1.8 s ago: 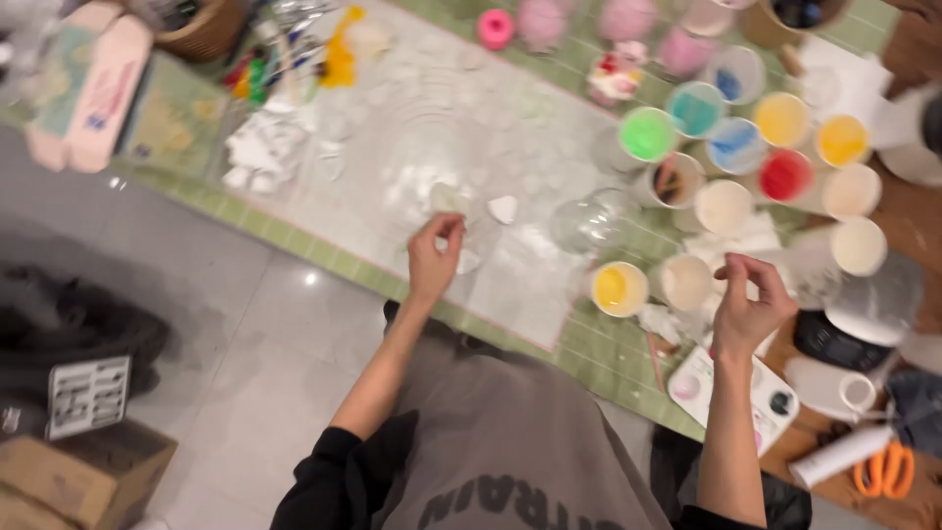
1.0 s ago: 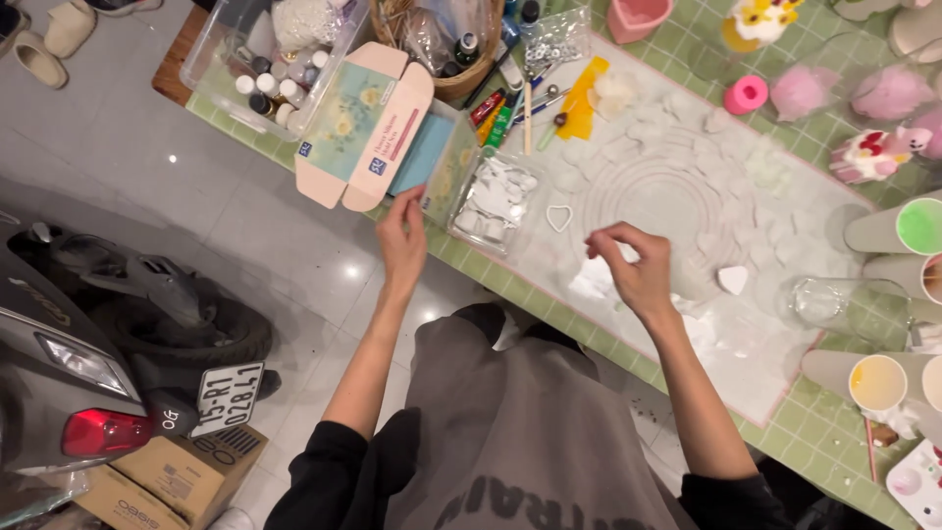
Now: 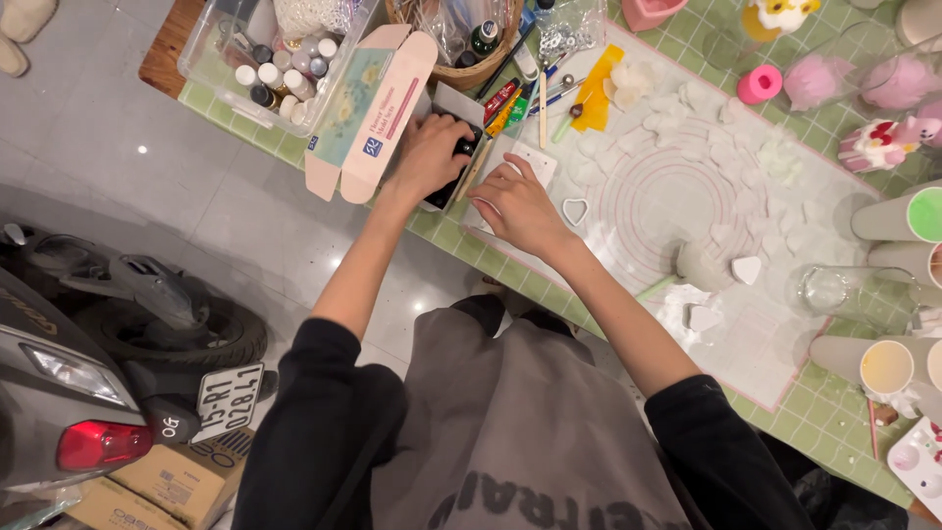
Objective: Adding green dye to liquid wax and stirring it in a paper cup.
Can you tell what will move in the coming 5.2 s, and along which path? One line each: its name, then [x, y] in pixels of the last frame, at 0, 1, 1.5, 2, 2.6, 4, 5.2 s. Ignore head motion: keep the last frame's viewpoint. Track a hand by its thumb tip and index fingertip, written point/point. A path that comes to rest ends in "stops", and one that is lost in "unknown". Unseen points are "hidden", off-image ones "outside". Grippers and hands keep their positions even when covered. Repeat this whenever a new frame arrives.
green dye bottle: hidden hidden [449, 121] [444, 121] [653, 209] [735, 394] [774, 371]
black bottle cap: hidden hidden hidden [436, 103] [681, 195] [764, 395] hidden
paper cup of liquid wax: [874, 364] [874, 364] [874, 364] [874, 364] [874, 364] [874, 364] [793, 390]
white printed card: [518, 174] [502, 190] stops
left hand: [460, 155]/[467, 130] [445, 129]/[447, 116] [442, 101]/[437, 96] [421, 112]/[444, 100] [665, 198]/[673, 170] [725, 377]/[725, 396] [771, 374]/[782, 361]
right hand: [479, 207]/[471, 199] [483, 210]/[472, 202] [487, 196]/[477, 193] [486, 197]/[477, 193] [679, 199]/[672, 186] [758, 403]/[763, 391] [746, 372]/[781, 364]

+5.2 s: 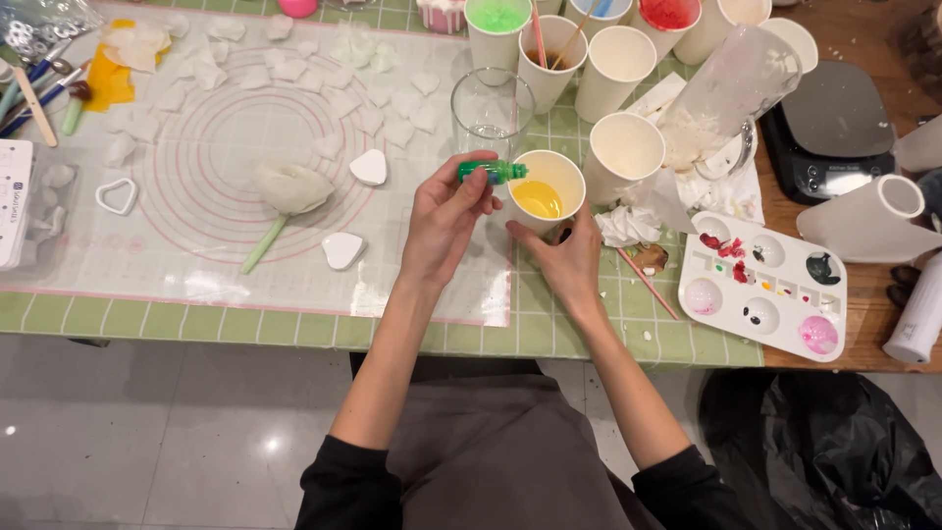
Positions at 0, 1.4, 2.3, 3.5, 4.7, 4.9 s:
green dye bottle: [487, 172] [508, 181] [509, 182] [508, 178] [505, 187] [507, 207]
black bottle cap: hidden [612, 233] [588, 225] [585, 227] [549, 197] [543, 212]
paper cup of liquid wax: [545, 191] [521, 207] stops
left hand: [478, 175]/[493, 155] [528, 187]/[497, 188] [527, 188]/[499, 191] [532, 185]/[501, 189] [508, 192]/[513, 175] [514, 219]/[516, 191]
right hand: [511, 226]/[553, 190] [599, 222]/[602, 204] [608, 219]/[584, 216] [608, 218]/[582, 215] [545, 209]/[551, 178] [556, 198]/[550, 224]

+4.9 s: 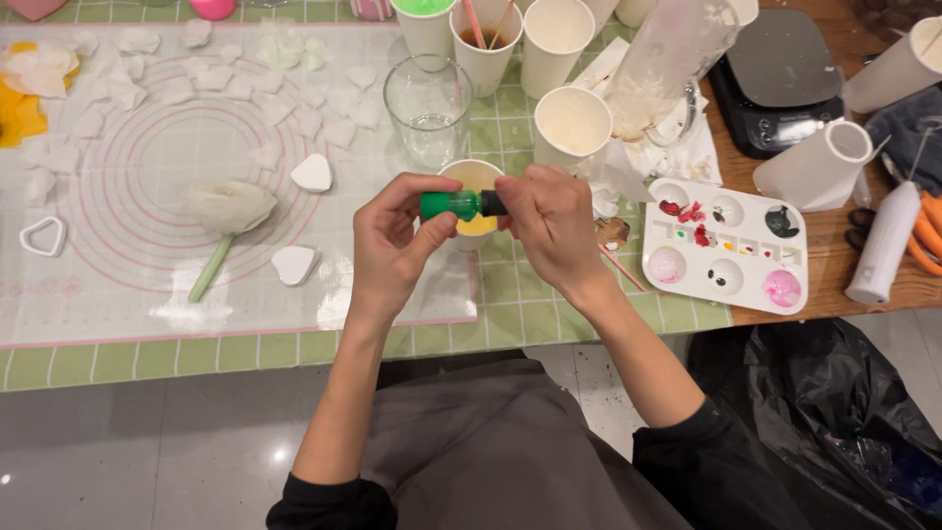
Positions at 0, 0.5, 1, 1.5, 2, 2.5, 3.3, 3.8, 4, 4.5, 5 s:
green dye bottle: [449, 205] [472, 183] [653, 142] [840, 162] outside hidden hidden hidden hidden [640, 75] [840, 85]
black bottle cap: [493, 203] [516, 174] [682, 129] [881, 134] outside hidden hidden hidden hidden [640, 70] [841, 82]
wax-coated stick: hidden outside outside outside outside outside outside outside outside [545, 64] [908, 30]
left hand: [457, 217]/[456, 187] [470, 192]/[468, 165] [640, 166]/[653, 112] outside [496, 20]/[501, 13] [574, 33]/[583, 23] [602, 27]/[607, 23] outside outside outside/[530, 15] outside
right hand: [503, 188]/[503, 214] [506, 195]/[504, 148] [692, 136]/[660, 108] [918, 117]/[874, 120] outside outside outside outside outside [563, 78]/[562, 25] [797, 43]/[803, 45]

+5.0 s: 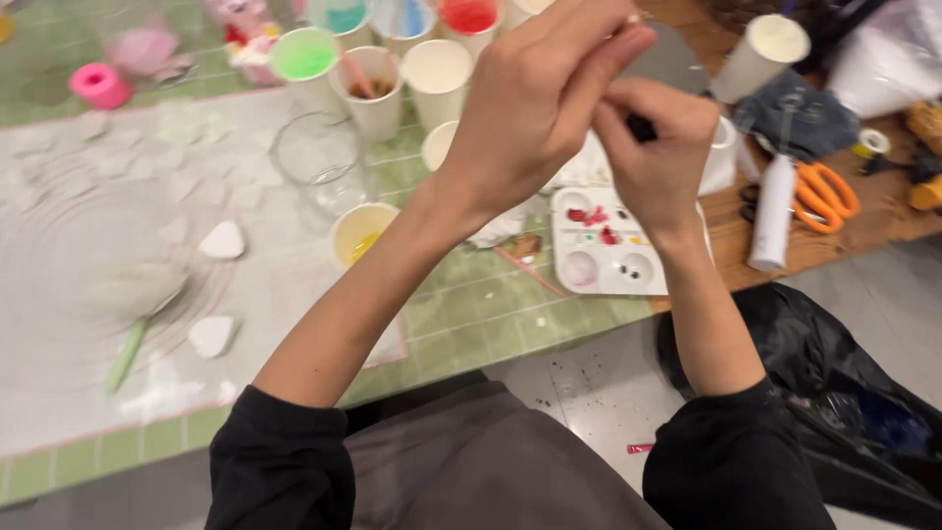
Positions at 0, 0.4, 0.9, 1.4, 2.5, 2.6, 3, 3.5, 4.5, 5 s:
green dye bottle: [640, 128] hidden hidden hidden hidden outside outside outside outside hidden
black bottle cap: [640, 125] hidden hidden hidden hidden hidden hidden hidden hidden outside
wax-coated stick: [692, 68] [864, 16] hidden hidden hidden hidden hidden hidden hidden hidden
left hand: [631, 36]/[614, 33] [639, 68]/[650, 13] [512, 62]/[516, 12] [331, 78]/[327, 61] outside outside outside outside outside unknown
right hand: [594, 97]/[600, 98] outside [798, 33]/[810, 23] [546, 22]/[526, 3] outside outside outside outside outside outside

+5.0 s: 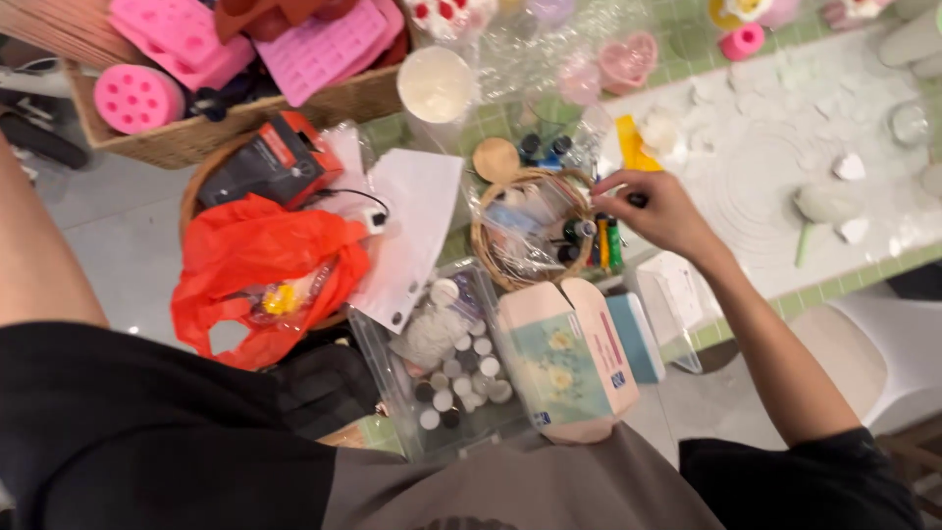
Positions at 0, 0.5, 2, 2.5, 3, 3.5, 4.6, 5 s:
green dye bottle: hidden hidden hidden outside outside [933, 126] [927, 138] [931, 138]
black bottle cap: [637, 199] hidden outside hidden hidden hidden hidden hidden
paper cup of liquid wax: outside outside outside outside outside [927, 122] [920, 135] [923, 134]
wooden stirring stick: hidden [252, 60] outside outside outside outside [937, 139] [937, 138]
small dark glass bottle: [580, 231] [540, 169] hidden [819, 160] stops
right hand: [599, 198]/[594, 197] [535, 218]/[548, 207] outside outside outside [897, 156]/[895, 109] [885, 159]/[903, 115] [887, 160]/[906, 116]

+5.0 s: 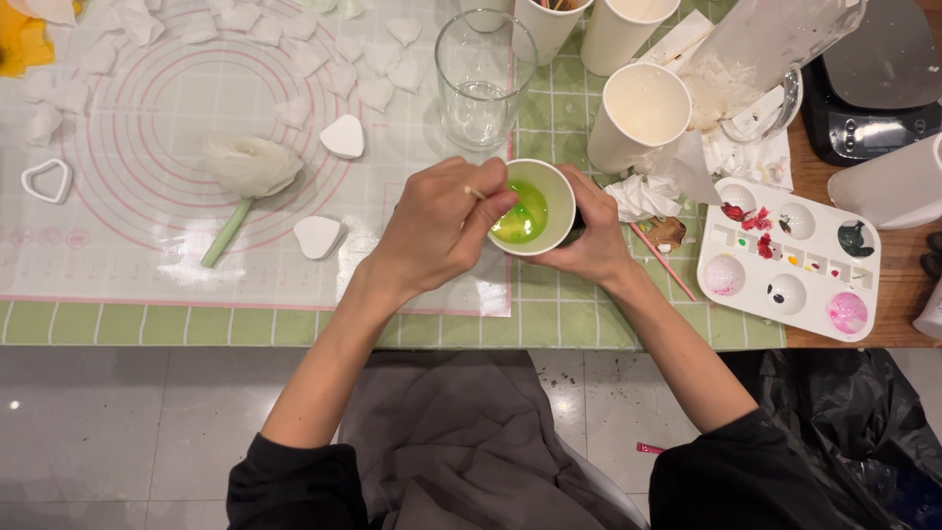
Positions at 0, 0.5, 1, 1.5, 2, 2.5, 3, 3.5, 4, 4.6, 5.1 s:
paper cup of liquid wax: [530, 208] [530, 206] [531, 201] [529, 204] [529, 204] [527, 204] [528, 207] [526, 204] [529, 204] [530, 197] [535, 180]
wooden stirring stick: [477, 193] [478, 193] [486, 183] [490, 182] [489, 172] [496, 181] [508, 173] [509, 183] [497, 173] [497, 163] [496, 152]
left hand: [515, 203]/[503, 199] [516, 198]/[503, 197] [519, 193]/[505, 188] [528, 187]/[510, 185] [525, 189]/[511, 184] [528, 186]/[518, 176] [536, 195]/[519, 195] [535, 192]/[520, 189] [527, 180]/[514, 176] [523, 171]/[509, 177] [516, 149]/[509, 159]
right hand: [515, 246]/[533, 178] [513, 245]/[533, 178] [511, 246]/[534, 176] [511, 246]/[533, 175] [510, 247]/[534, 175] [510, 245]/[533, 173] [511, 242]/[532, 172] [510, 240]/[531, 170] [510, 241]/[531, 172] [509, 243]/[531, 170] [513, 230]/[536, 157]

